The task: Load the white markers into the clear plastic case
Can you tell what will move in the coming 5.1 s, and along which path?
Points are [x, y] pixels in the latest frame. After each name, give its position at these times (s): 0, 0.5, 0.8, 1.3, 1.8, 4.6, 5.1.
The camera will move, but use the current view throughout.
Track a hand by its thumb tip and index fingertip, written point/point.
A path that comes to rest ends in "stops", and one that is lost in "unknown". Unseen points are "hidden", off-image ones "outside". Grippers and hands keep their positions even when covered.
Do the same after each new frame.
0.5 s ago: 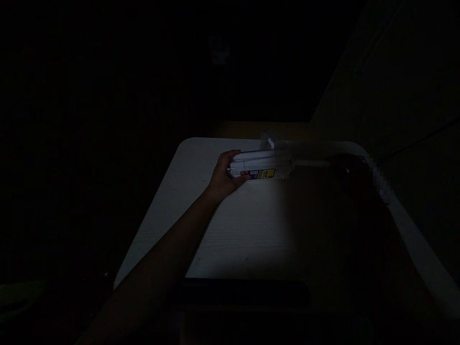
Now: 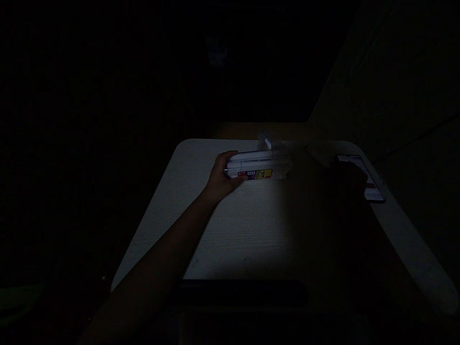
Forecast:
white marker: hidden hidden hidden [261, 165] [269, 164] [302, 163] [310, 163]

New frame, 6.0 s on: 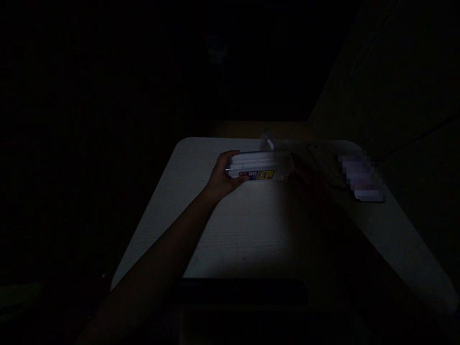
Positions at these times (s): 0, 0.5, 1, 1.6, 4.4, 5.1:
white marker: hidden hidden [262, 164] [267, 163] [325, 157] hidden
right hand: [288, 172]/[277, 159] [291, 170]/[283, 165] [292, 170]/[286, 165] [291, 172]/[285, 165] [297, 167]/[294, 154] [294, 169]/[285, 162]

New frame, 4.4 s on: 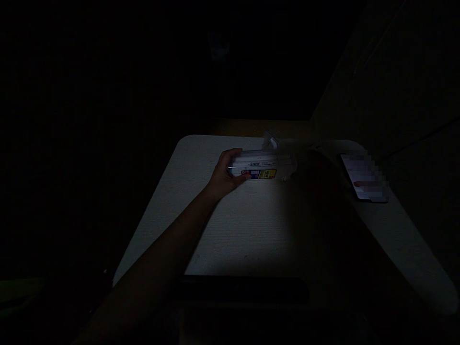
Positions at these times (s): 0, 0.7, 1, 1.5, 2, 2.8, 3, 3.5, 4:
right hand: [299, 166]/[296, 153] [296, 168]/[287, 161] [295, 168]/[286, 162] [296, 167]/[286, 165] [296, 170]/[286, 168] [299, 166]/[292, 162] stops

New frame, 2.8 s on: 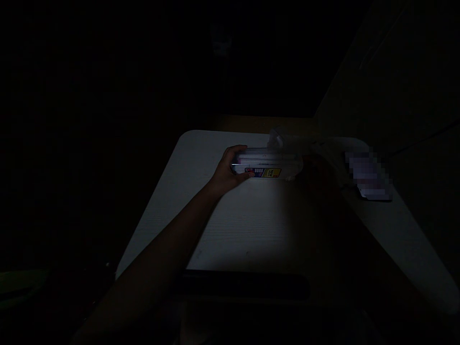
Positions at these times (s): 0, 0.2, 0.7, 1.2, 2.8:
white marker: [270, 161] [270, 161] [270, 161] [272, 162] [280, 161]

